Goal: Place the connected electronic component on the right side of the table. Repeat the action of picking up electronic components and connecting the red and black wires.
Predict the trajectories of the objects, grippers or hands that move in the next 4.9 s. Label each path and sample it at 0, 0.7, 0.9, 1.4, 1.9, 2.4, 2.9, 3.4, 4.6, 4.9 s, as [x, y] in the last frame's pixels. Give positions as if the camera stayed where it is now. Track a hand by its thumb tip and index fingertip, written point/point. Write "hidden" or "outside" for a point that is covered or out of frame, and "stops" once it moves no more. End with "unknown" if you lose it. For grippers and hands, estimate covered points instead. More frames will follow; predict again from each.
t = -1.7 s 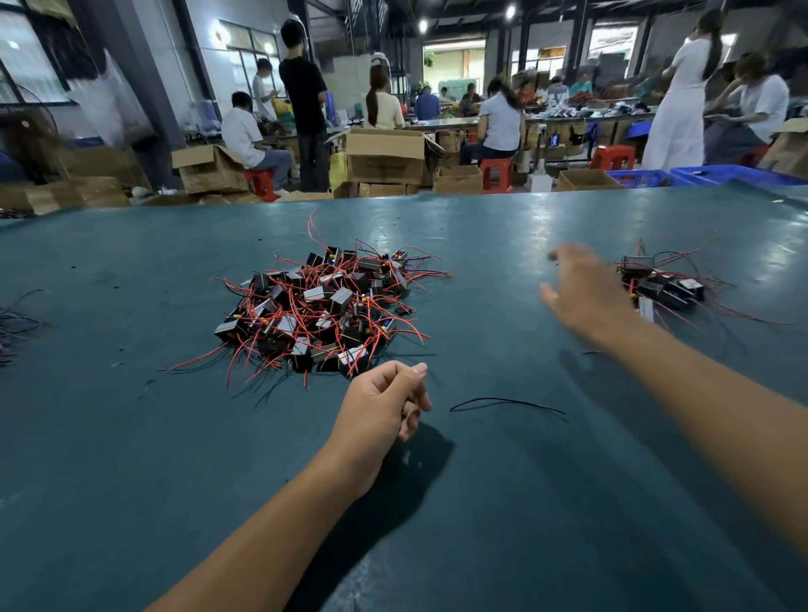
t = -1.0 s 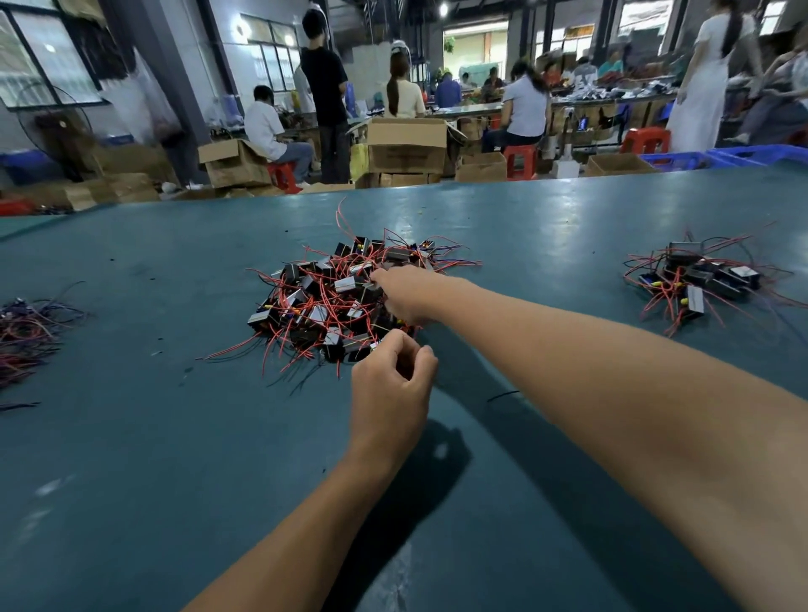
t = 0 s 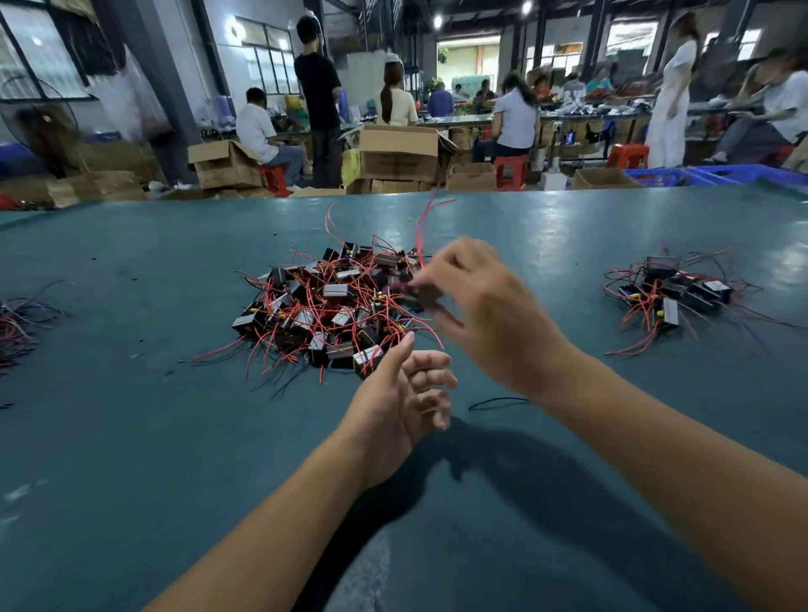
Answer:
black electronic module with red and black wires: [414, 291] [457, 402] [458, 402] [488, 441] [487, 444] [448, 401] [464, 403] [466, 441] [460, 447] [460, 446]
black electronic module with red and black wires: [369, 360] [369, 360] [369, 360] [369, 360] [369, 360] [369, 360] [369, 360] [369, 360] [367, 330] [374, 324]
left hand: [422, 336]/[447, 364] [455, 395]/[469, 398] [460, 395]/[460, 411] [496, 435]/[493, 454] [488, 432]/[499, 431] [451, 400]/[456, 385] [473, 408]/[461, 390] [469, 471]/[455, 425] [366, 330]/[346, 308] [374, 326]/[357, 283]
right hand: [432, 299]/[427, 283] [513, 406]/[493, 371] [513, 403]/[498, 381] [486, 411]/[496, 418] [488, 407]/[488, 414] [487, 425]/[494, 426] [502, 396]/[504, 420] [513, 402]/[512, 411] [508, 405]/[507, 418] [509, 404]/[509, 417]

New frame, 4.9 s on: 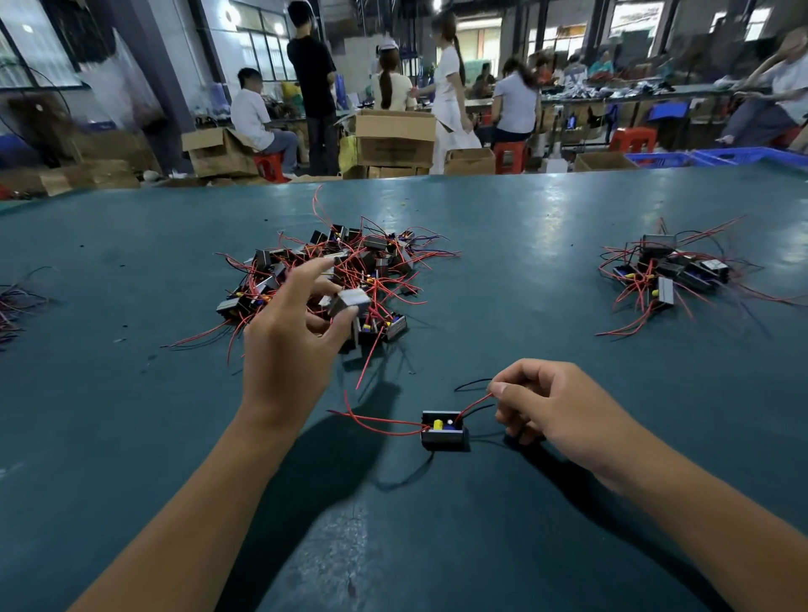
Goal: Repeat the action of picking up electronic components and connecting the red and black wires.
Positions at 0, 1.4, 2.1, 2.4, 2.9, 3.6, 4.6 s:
black electronic module with red and black wires: [442, 428] [441, 428] [459, 425] stops
black electronic module with red and black wires: [351, 303] [311, 267] [472, 367] [488, 389] [494, 395] [498, 388] [526, 357]
left hand: [353, 306]/[333, 261] [295, 270]/[291, 260] [476, 392]/[463, 323] [489, 411]/[486, 330] [485, 412]/[487, 335] [472, 371]/[458, 372] [426, 345]/[429, 347]
right hand: [493, 385]/[492, 399] [496, 380]/[492, 390] [479, 381]/[464, 388] [460, 394]/[448, 386] [469, 393]/[447, 387] [480, 386]/[475, 389] [517, 348]/[516, 355]

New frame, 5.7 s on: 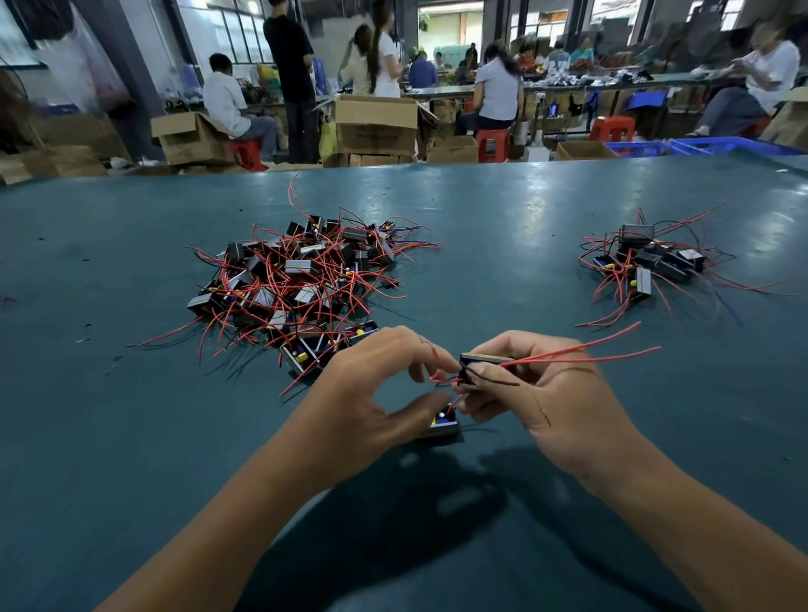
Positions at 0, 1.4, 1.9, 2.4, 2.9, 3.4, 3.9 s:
black electronic module with red and black wires: [441, 424] [441, 424] [441, 424] [441, 424] [442, 426] [418, 424] [418, 417]
black electronic module with red and black wires: [482, 371] [477, 368] [502, 352] [535, 347] [551, 387] [554, 393] [549, 396]
left hand: [447, 390]/[450, 367] [416, 346]/[418, 350] [407, 343]/[410, 351] [440, 389]/[430, 374] [447, 434]/[444, 412] [423, 418]/[420, 391] [449, 399]/[454, 391]
right hand: [470, 366]/[467, 371] [482, 352]/[470, 365] [508, 334]/[508, 350] [534, 326]/[538, 346] [539, 365]/[570, 369] [567, 351]/[585, 371] [530, 384]/[544, 379]

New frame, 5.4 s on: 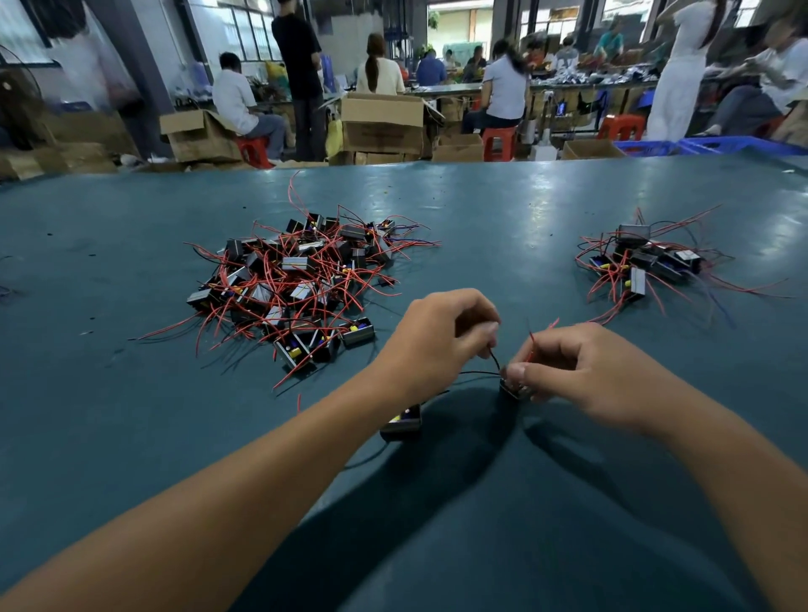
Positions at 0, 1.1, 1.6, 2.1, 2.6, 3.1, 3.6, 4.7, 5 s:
black electronic module with red and black wires: [515, 384] [505, 394] [515, 401] [504, 395] [476, 402] [489, 409] [487, 420] [501, 445] [503, 452]
left hand: [485, 328]/[489, 327] [461, 353]/[471, 315] [499, 397]/[499, 390] [514, 407]/[498, 356] [500, 412]/[476, 384] [495, 415]/[468, 408] [473, 406]/[471, 375] [464, 379]/[462, 387] [469, 386]/[467, 391]
right hand: [506, 370]/[515, 385] [505, 375]/[508, 379] [517, 339]/[514, 348] [538, 340]/[530, 341] [521, 347]/[516, 351] [473, 376]/[470, 377] [469, 402]/[463, 388] [461, 377]/[477, 375] [461, 375]/[473, 380]

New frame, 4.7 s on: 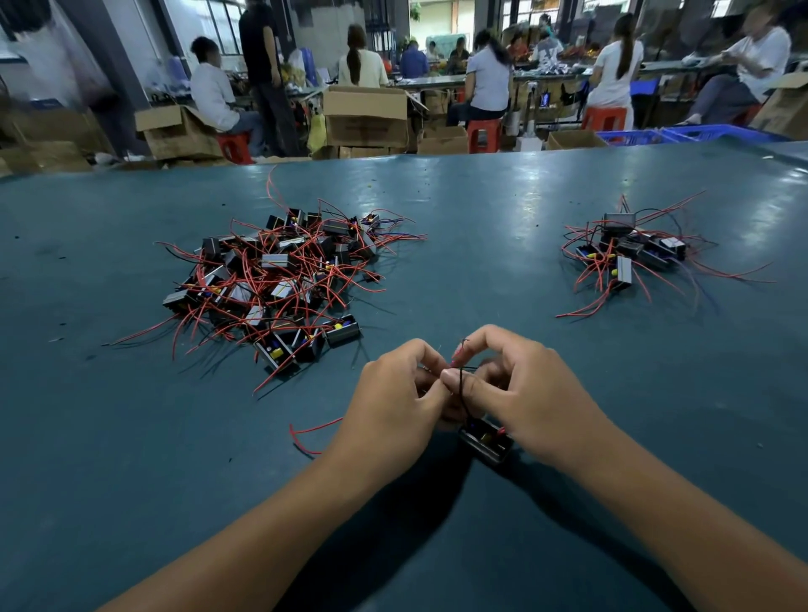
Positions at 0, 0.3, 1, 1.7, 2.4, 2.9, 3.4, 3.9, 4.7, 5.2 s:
black electronic module with red and black wires: hidden hidden hidden [397, 406] [411, 410] [419, 410] [423, 409] [424, 409] [419, 404] [417, 405]
black electronic module with red and black wires: [486, 440] [488, 448] [500, 463] [507, 465] [511, 460] [512, 461] [517, 462] [515, 463] [501, 457] [497, 463]
left hand: [447, 374]/[445, 382] [453, 381]/[450, 386] [500, 413]/[459, 347] [418, 338]/[420, 343] [431, 366]/[430, 372] [444, 377]/[446, 379] [444, 374]/[440, 374] [450, 374]/[445, 376] [441, 353]/[439, 356] [443, 362]/[427, 393]
right hand: [443, 373]/[460, 370] [443, 370]/[455, 375] [460, 371]/[463, 370] [453, 357]/[457, 371] [468, 357]/[466, 371] [454, 363]/[452, 376] [463, 361]/[463, 365] [459, 363]/[456, 371] [449, 371]/[453, 382] [444, 379]/[444, 384]

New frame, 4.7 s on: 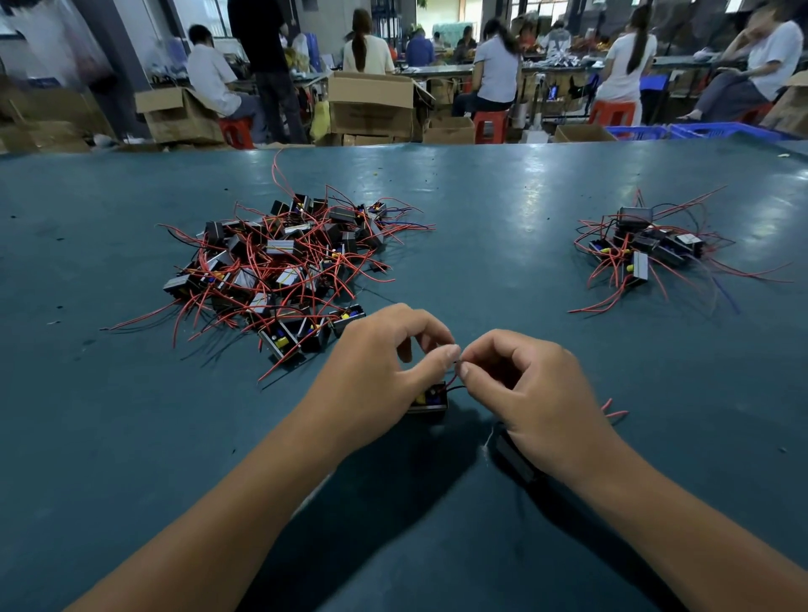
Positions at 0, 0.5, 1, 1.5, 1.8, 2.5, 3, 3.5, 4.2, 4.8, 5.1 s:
left hand: [452, 347]/[450, 351] [454, 357]/[437, 389] [446, 369]/[447, 361] [453, 370]/[442, 371] [450, 359]/[439, 389] [445, 374]/[453, 361] [442, 369]/[445, 360] [442, 369]/[436, 363] [445, 367]/[443, 362] [444, 360]/[443, 387] [437, 360]/[442, 346]
right hand: [459, 366]/[464, 378] [454, 375]/[454, 379] [451, 379]/[455, 385] [452, 382]/[454, 387] [452, 380]/[454, 384] [453, 376]/[456, 384] [451, 375]/[453, 386] [451, 371]/[456, 383] [454, 373]/[453, 382] [455, 374]/[455, 379] [458, 368]/[463, 380]

